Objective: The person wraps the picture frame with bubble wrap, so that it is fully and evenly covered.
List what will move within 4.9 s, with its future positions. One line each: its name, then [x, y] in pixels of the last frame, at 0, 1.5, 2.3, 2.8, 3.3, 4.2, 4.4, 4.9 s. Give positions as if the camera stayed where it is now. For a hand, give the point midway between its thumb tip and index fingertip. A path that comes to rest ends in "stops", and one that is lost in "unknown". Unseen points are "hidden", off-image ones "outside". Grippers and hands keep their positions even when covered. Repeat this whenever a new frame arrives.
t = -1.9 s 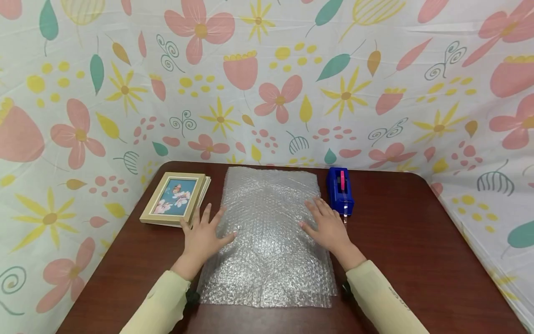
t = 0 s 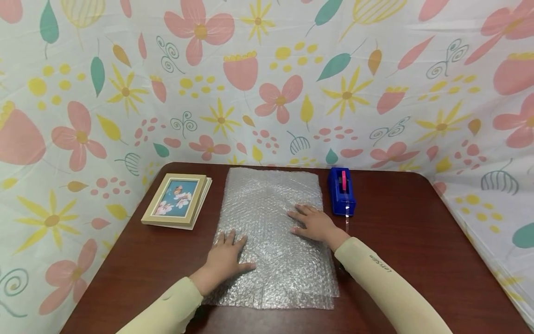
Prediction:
clear bubble wrap sheet: [270, 233] [265, 239] [260, 240] [257, 240] [255, 241] [252, 242] stops
left hand: [259, 251] [245, 251] [238, 251] [234, 250] [232, 249] [226, 250] stops
right hand: [300, 221] [298, 231] [296, 237] [295, 241] [293, 243] [287, 247] stops

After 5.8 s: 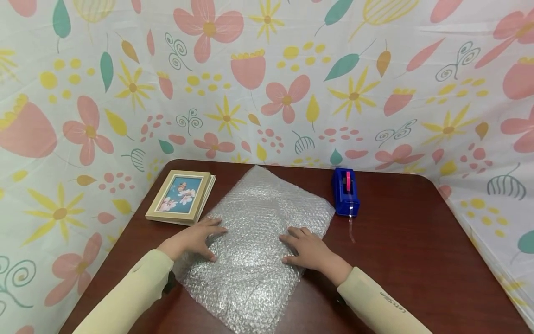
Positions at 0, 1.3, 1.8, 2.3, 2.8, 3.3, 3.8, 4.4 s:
left hand: [230, 246] [191, 211] [169, 205] [155, 204] [154, 209] [155, 212] stops
right hand: [290, 248] [264, 223] [245, 222] [227, 219] [218, 218] [209, 217] [204, 216] [205, 219]

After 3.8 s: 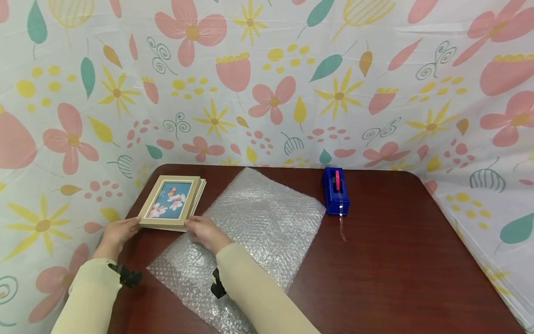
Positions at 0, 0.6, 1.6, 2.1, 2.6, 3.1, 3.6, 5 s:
wooden picture frame with blue floral picture: [170, 199] [169, 202] [169, 205] [173, 201] [176, 198] [184, 196] [193, 194] [223, 202]
left hand: [146, 220] [146, 220] [148, 225] [151, 222] [156, 217] [161, 219] [174, 216] [204, 224]
right hand: [195, 220] [196, 223] [195, 226] [199, 223] [205, 220] [214, 219] [225, 217] [255, 227]

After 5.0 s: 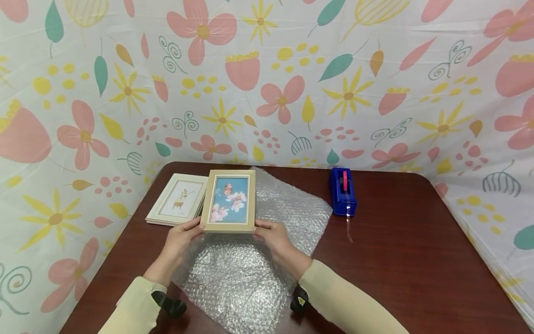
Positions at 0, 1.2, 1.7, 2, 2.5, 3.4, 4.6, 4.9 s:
wooden picture frame with blue floral picture: [229, 200] [247, 215] [251, 220] [252, 221] [252, 222] stops
left hand: [211, 222] [229, 240] [234, 243] [235, 243] [235, 243] [236, 246] stops
right hand: [262, 226] [282, 241] [285, 245] [286, 246] [286, 245] [283, 248] stops

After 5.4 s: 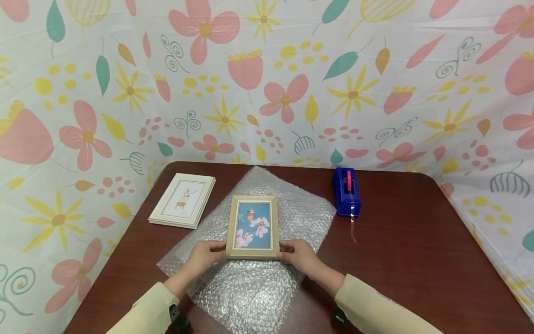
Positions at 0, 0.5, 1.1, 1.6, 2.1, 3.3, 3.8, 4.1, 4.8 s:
clear bubble wrap sheet: [254, 243] [254, 243] [254, 243] [253, 243] [253, 239] [255, 229] stops
left hand: [237, 249] [237, 249] [254, 313] [254, 315] [248, 274] [255, 215] [258, 216] [259, 215] [256, 248]

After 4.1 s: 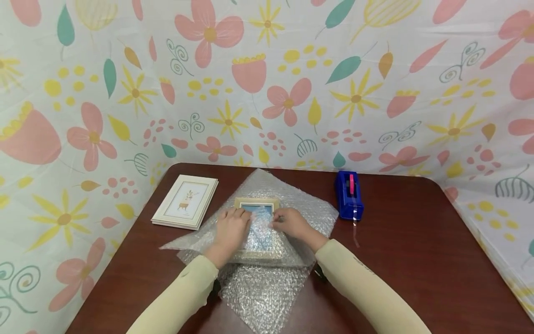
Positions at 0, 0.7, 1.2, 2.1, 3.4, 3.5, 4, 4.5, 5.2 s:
left hand: [261, 217] [257, 250] [247, 238] [187, 245] [277, 260] unknown
right hand: [280, 226] [281, 227] [280, 223] [281, 223] [273, 213] [273, 212] [278, 219] stops

